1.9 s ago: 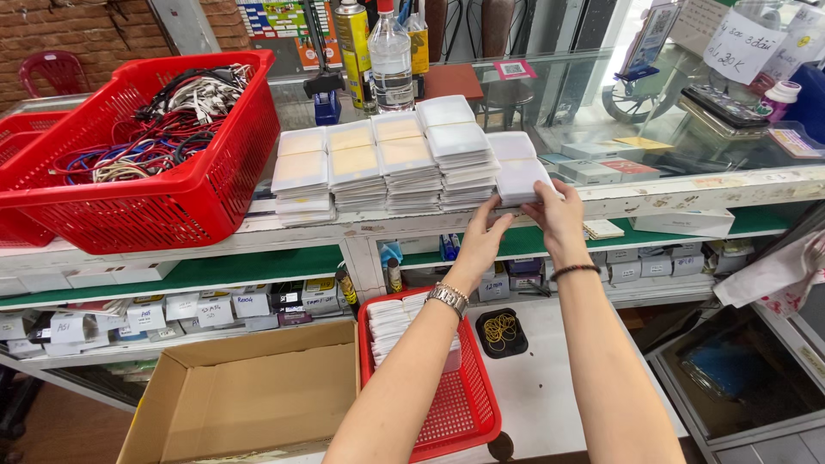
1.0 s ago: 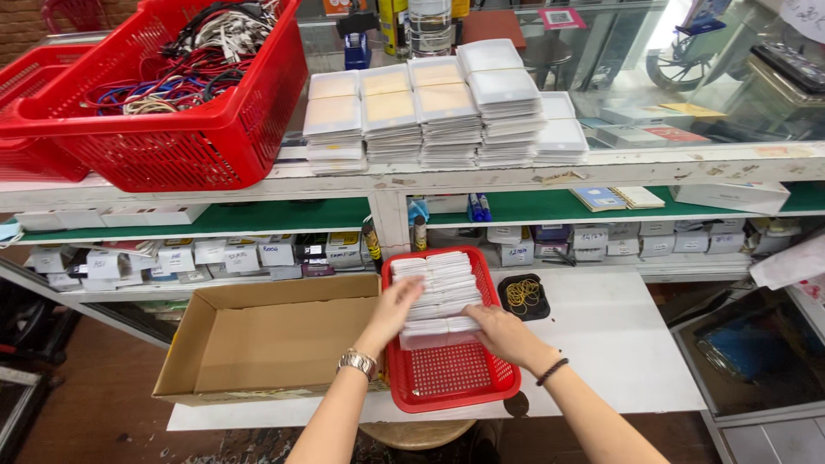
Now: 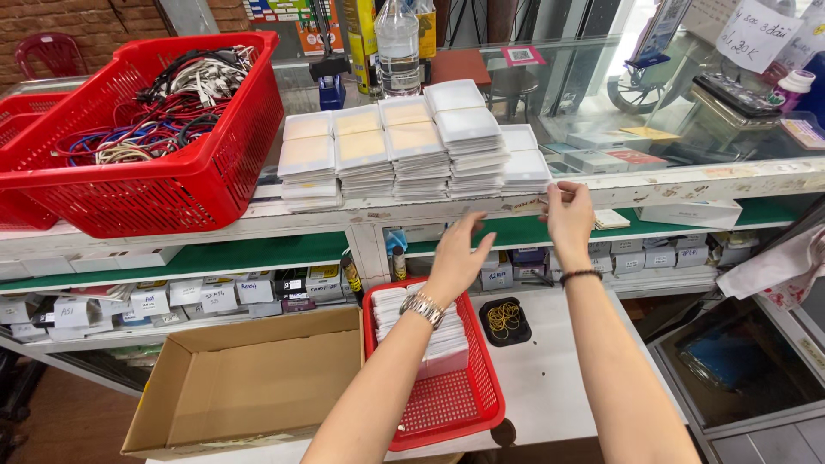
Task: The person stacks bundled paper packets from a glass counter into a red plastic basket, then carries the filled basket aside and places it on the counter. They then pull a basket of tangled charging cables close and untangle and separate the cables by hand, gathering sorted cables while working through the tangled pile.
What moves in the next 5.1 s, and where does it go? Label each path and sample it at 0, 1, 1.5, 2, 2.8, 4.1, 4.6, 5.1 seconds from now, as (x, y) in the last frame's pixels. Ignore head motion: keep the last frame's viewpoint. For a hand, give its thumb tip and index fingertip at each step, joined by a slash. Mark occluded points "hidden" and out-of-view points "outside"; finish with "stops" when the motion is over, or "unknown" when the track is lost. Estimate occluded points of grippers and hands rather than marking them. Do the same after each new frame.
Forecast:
white banded packet bundle: (521, 157) (540, 226) (419, 373) (419, 368) (433, 381) hidden hidden hidden
white banded packet bundle: (462, 113) (462, 113) (462, 113) (462, 113) (466, 116) (423, 393) (422, 390) (437, 395)
left hand: (491, 238)/(483, 216) (465, 274)/(465, 259) (410, 358)/(401, 330) (424, 382)/(413, 337) (459, 163)/(450, 137) (421, 418)/(412, 347) (421, 405)/(411, 335) (457, 184)/(449, 161)
right hand: (548, 182)/(555, 183) (542, 243)/(535, 231) (448, 375)/(434, 358) (422, 364)/(419, 327) (511, 132)/(507, 120) (435, 411)/(422, 377) (426, 366)/(426, 328) (501, 134)/(500, 134)

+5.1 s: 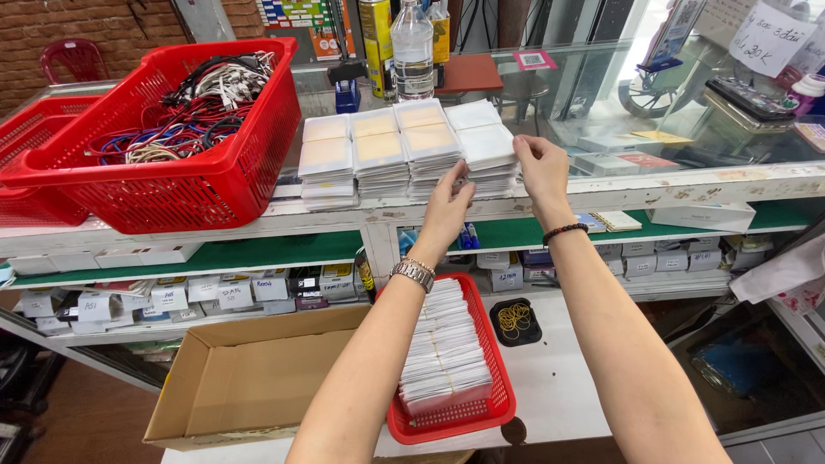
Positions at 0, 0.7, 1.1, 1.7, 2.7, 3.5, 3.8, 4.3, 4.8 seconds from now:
thin white banded packet bundle: (483, 134) (551, 168) stops
white banded packet bundle: hidden (484, 140) (484, 139) (512, 148) (478, 275) (443, 408) (443, 407) (443, 407) (454, 405)
left hand: (473, 184)/(465, 162) (477, 202)/(465, 183) (483, 200)/(465, 174) (494, 205)/(498, 181) (472, 277)/(462, 255) (435, 433)/(435, 372) (451, 421)/(445, 371) (453, 398)/(446, 355) (470, 233)/(461, 219)
right hand: (516, 136)/(515, 136) (574, 175)/(574, 165) (512, 147)/(507, 154) (536, 150)/(537, 152) (521, 287)/(494, 269) (463, 426)/(458, 382) (465, 422)/(454, 377) (460, 387)/(453, 353) (519, 198)/(510, 204)

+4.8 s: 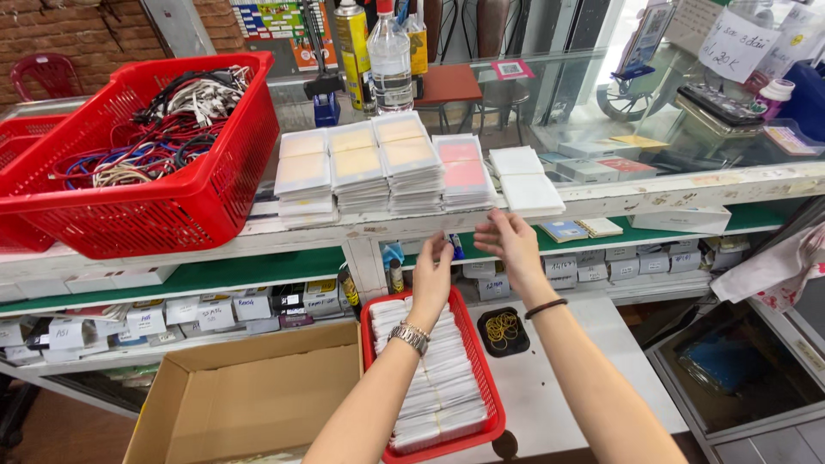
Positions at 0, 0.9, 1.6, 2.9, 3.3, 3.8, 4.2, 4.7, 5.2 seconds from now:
pink banded packet bundle: (463, 168) (483, 170) (541, 162) (444, 404) (432, 411) (431, 417) (422, 382) (406, 294) (392, 305)
left hand: (451, 247)/(442, 233) (430, 231)/(442, 226) (510, 203)/(497, 203) (402, 362)/(391, 327) (425, 460)/(406, 373) (416, 437)/(401, 404) (409, 388)/(395, 359) (390, 296)/(359, 274) (379, 204)/(385, 196)
right hand: (497, 211)/(490, 217) (494, 195)/(490, 194) (545, 171)/(548, 181) (441, 403)/(423, 371) (445, 414)/(435, 363) (450, 400)/(470, 368) (444, 354)/(456, 351) (424, 293)/(448, 276) (449, 161)/(442, 171)

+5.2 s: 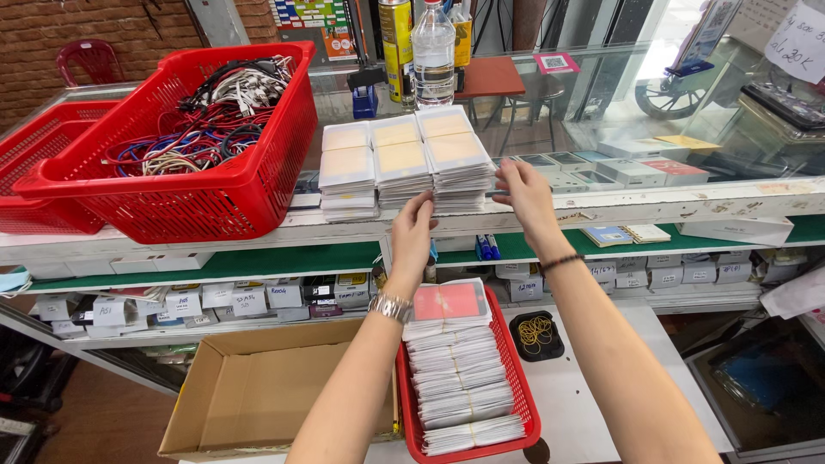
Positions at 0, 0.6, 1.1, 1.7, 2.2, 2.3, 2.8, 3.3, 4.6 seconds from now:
peach banded packet bundle: (452, 142) (479, 145) (499, 282) (455, 360) (452, 343) (451, 344) stops
yellow banded packet bundle: hidden (457, 167) (457, 167) (457, 167) (457, 167) (457, 167) (457, 167) (495, 184) (464, 391)
left hand: (428, 203)/(433, 194) (482, 200)/(487, 186) (433, 246)/(452, 245) (453, 389)/(438, 334) (455, 375)/(449, 319) (455, 376)/(448, 320) (434, 220)/(427, 207) (489, 235)/(499, 221) (469, 432)/(468, 362)
right hand: (504, 160)/(494, 170) (506, 143)/(498, 149) (545, 278)/(527, 267) (478, 343)/(498, 320) (476, 318)/(486, 315) (474, 319)/(486, 315) (486, 169)/(496, 166) (528, 182)/(529, 185) (491, 363)/(499, 340)

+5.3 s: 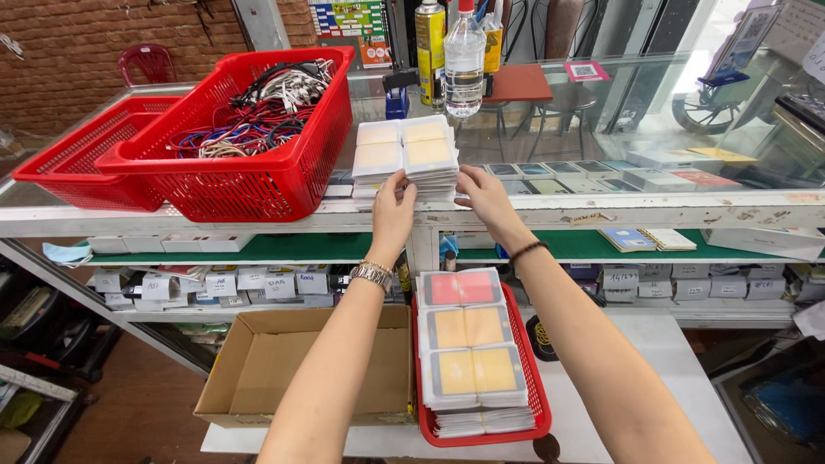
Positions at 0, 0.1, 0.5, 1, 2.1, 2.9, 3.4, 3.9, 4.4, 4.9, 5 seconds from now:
yellow banded packet bundle: (428, 146) (429, 146) (453, 151) (478, 279) (466, 330) stops
yellow banded packet bundle: hidden hidden (432, 160) (432, 160) (432, 160) (474, 156) (468, 264) (461, 284) stops
left hand: (413, 181)/(404, 165) (415, 175)/(409, 163) (424, 186)/(429, 174) (408, 265)/(426, 265) (413, 248)/(394, 226) (446, 211)/(445, 196) (434, 275)/(424, 263) (438, 278)/(424, 271) (428, 208)/(409, 188) (439, 212)/(426, 185) (433, 203)/(417, 176)
right hand: (459, 171)/(453, 167) (446, 159)/(450, 165) (473, 152)/(469, 156) (521, 274)/(507, 272) (488, 214)/(485, 210) (500, 182)/(488, 178) (495, 249)/(504, 234) (484, 273)/(498, 266) (462, 174)/(454, 176) (452, 161)/(464, 163) (452, 161)/(461, 163)

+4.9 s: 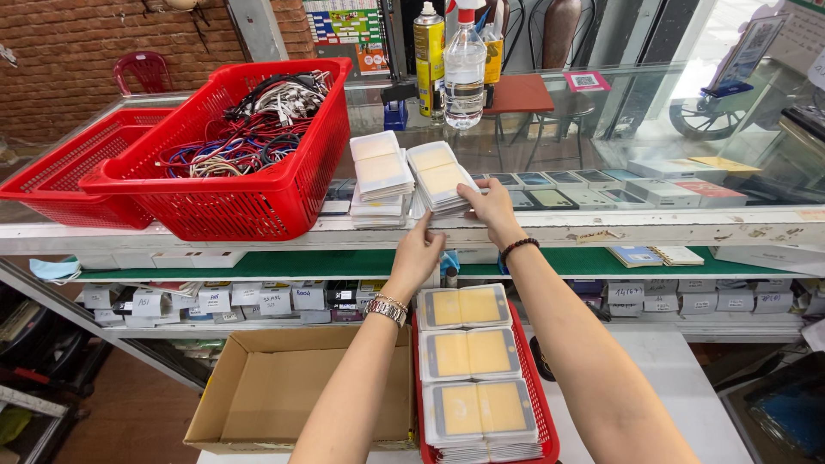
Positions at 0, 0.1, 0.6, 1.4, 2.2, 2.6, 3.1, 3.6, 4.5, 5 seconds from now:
yellow banded packet bundle: (441, 175) (440, 174) (478, 186) (471, 345) (480, 410) stops
peach banded packet bundle: hidden hidden (438, 187) (438, 187) (438, 187) (438, 187) (438, 187) (473, 207) (470, 338) (468, 348)
left hand: (442, 234)/(428, 205) (435, 225)/(418, 196) (456, 221)/(459, 213) (450, 351)/(440, 324) (486, 455)/(469, 381) (486, 453)/(476, 375) (442, 216)/(418, 201) (439, 224)/(448, 224) (445, 341)/(435, 317) (443, 341)/(430, 324)
right hand: (455, 181)/(467, 182) (455, 181)/(464, 182) (515, 192)/(506, 191) (494, 352)/(499, 320) (508, 388)/(521, 358) (512, 372)/(533, 341) (459, 203)/(470, 189) (502, 215)/(508, 203) (503, 335)/(504, 308) (504, 332)/(503, 325)

